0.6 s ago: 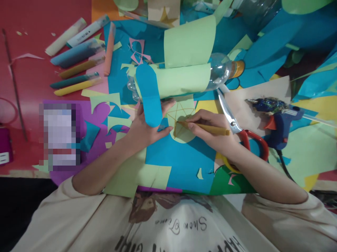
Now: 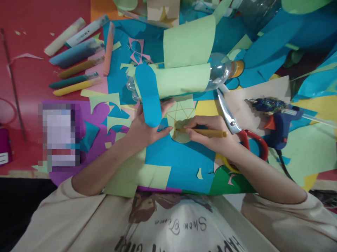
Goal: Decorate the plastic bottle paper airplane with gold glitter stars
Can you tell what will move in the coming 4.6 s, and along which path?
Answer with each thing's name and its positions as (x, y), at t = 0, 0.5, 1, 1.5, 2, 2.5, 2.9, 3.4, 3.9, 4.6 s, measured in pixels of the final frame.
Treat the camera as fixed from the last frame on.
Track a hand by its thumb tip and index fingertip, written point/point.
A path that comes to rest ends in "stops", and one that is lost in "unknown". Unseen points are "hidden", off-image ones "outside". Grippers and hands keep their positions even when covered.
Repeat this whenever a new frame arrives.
gold marker pen: (204, 132) (207, 130) (204, 134) (207, 131) (207, 126) (203, 127) (202, 132) (202, 134) (203, 132) (204, 130)
right hand: (184, 130)/(189, 136) (186, 128)/(190, 134) (183, 131)/(189, 138) (187, 131)/(191, 138) (182, 125)/(187, 125) (181, 125)/(189, 128) (182, 132)/(190, 135) (181, 136)/(190, 141) (181, 131)/(190, 135) (180, 125)/(190, 129)

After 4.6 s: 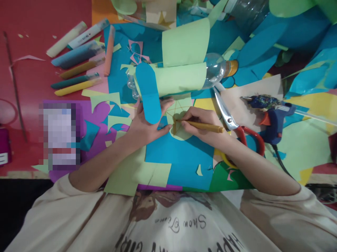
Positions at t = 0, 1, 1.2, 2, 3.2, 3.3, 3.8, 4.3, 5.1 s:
gold marker pen: (202, 126) (204, 125) (202, 125) (203, 128) (209, 122) (211, 120) (203, 125) (203, 129) (205, 122)
right hand: (179, 122)/(189, 126) (182, 122)/(190, 125) (182, 123)/(190, 127) (181, 128)/(190, 132) (181, 120)/(190, 126) (182, 118)/(190, 124) (182, 125)/(186, 126) (183, 131)/(187, 133) (182, 123)/(187, 125)

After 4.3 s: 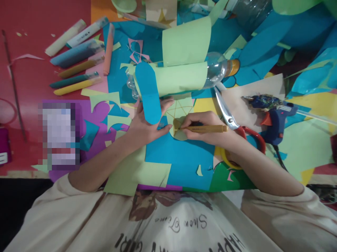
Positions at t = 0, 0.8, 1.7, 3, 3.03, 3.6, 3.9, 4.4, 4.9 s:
gold marker pen: (204, 129) (205, 122) (205, 125) (206, 125) (206, 125) (210, 122) (221, 112) (209, 113) (207, 113)
right hand: (183, 131)/(187, 133) (182, 123)/(188, 125) (185, 128)/(191, 129) (185, 126)/(193, 128) (186, 126)/(194, 129) (188, 121)/(195, 124) (190, 111)/(197, 116) (183, 114)/(199, 121) (184, 115)/(200, 121)

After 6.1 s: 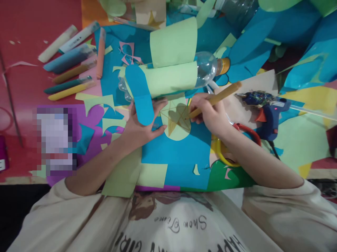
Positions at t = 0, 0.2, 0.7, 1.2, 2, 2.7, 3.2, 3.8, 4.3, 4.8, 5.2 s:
gold marker pen: (214, 100) (209, 108) (205, 110) (205, 108) (203, 110) (203, 110) (207, 107) (202, 110) (207, 107) (202, 110) (205, 108)
right hand: (184, 100)/(194, 114) (181, 110)/(188, 115) (180, 113)/(193, 118) (183, 116)/(197, 119) (182, 117)/(198, 120) (184, 117)/(197, 120) (182, 109)/(195, 117) (184, 118)/(198, 120) (181, 109)/(195, 116) (185, 118)/(199, 120) (184, 114)/(197, 118)

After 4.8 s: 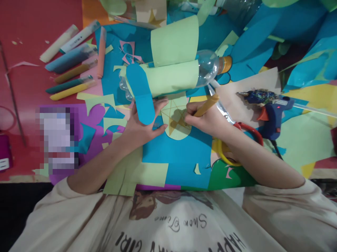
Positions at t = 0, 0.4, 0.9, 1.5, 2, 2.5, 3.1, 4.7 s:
gold marker pen: (203, 109) (207, 107) (207, 107) (211, 105) (207, 106) (208, 106) (207, 106) (209, 121)
right hand: (186, 117)/(200, 119) (185, 113)/(198, 117) (185, 115)/(199, 117) (184, 107)/(196, 114) (184, 113)/(197, 117) (185, 112)/(197, 117) (187, 114)/(200, 118) (186, 125)/(193, 130)

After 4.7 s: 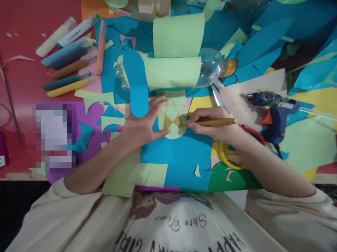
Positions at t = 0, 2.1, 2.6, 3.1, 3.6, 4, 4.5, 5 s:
gold marker pen: (212, 122) (213, 121) (213, 120) (213, 121) (219, 117) (210, 111) (201, 105) (199, 108)
right hand: (188, 126)/(195, 131) (188, 123)/(196, 127) (189, 123)/(197, 128) (188, 125)/(200, 130) (188, 119)/(194, 124) (188, 110)/(186, 108) (182, 103)/(183, 105) (181, 108)/(184, 112)

